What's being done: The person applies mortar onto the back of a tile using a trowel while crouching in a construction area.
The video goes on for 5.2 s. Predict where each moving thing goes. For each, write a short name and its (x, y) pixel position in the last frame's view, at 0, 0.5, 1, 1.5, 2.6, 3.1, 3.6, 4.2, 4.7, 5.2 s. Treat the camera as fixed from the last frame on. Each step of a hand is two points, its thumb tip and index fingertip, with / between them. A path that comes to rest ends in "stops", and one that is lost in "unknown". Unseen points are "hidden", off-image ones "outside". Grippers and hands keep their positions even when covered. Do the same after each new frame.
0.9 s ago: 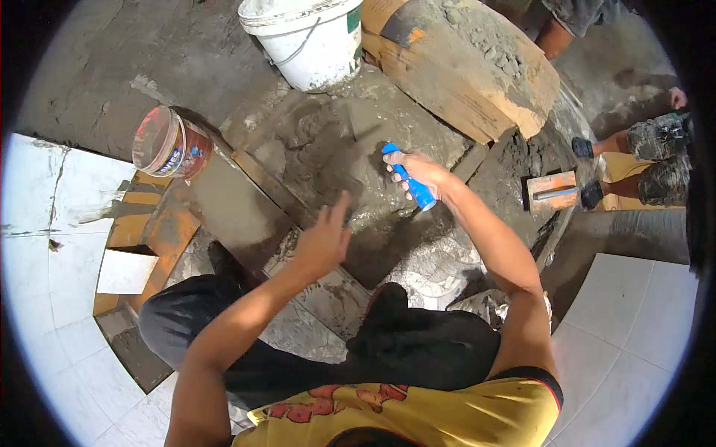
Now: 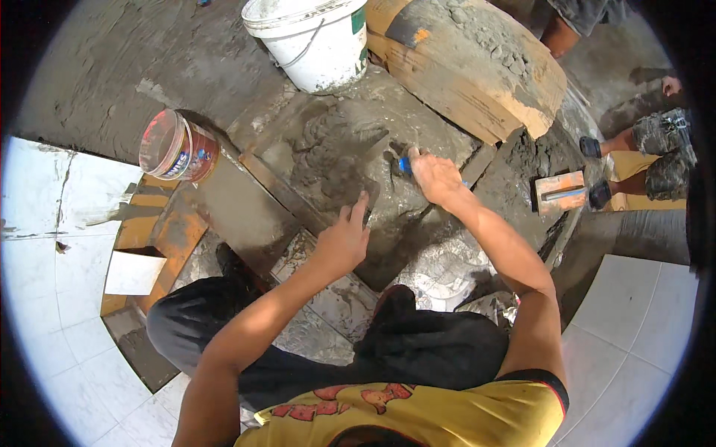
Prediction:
blue-handled trowel: (403, 164) (433, 151) (400, 171) (409, 155) (391, 222) (389, 216) (387, 210) (394, 219) (417, 238) (411, 236)
mortar-covered pointed trowel: (360, 203) (309, 182) (287, 186) (307, 170) (566, 163) (554, 142) (549, 138) hidden hidden hidden
left hand: (366, 232)/(359, 194) (299, 209)/(322, 175) (286, 203)/(280, 163) (291, 210)/(285, 172) (574, 157)/(577, 143) (558, 134)/(566, 119) (548, 197)/(551, 190) (158, 348)/(152, 344) (190, 330)/(167, 326) (138, 291)/(123, 284)
right hand: (424, 169)/(420, 154) (443, 165)/(444, 153) (392, 179)/(406, 176) (391, 165)/(403, 159) (379, 228)/(377, 233) (378, 227)/(380, 221) (374, 221)/(381, 217) (397, 224)/(407, 219) (428, 234)/(445, 224) (469, 202)/(476, 181)

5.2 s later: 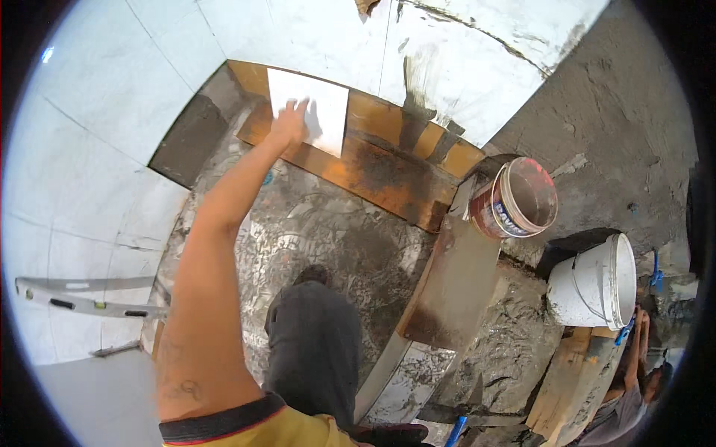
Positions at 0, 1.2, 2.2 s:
white tile with terracotta back: (309, 111) (295, 126) (519, 420)
left hand: (302, 125)/(306, 97) (292, 94)/(270, 110) (375, 417)/(393, 346)
right hand: (483, 433)/(495, 428) (522, 433)/(528, 431) (529, 406)/(506, 377)

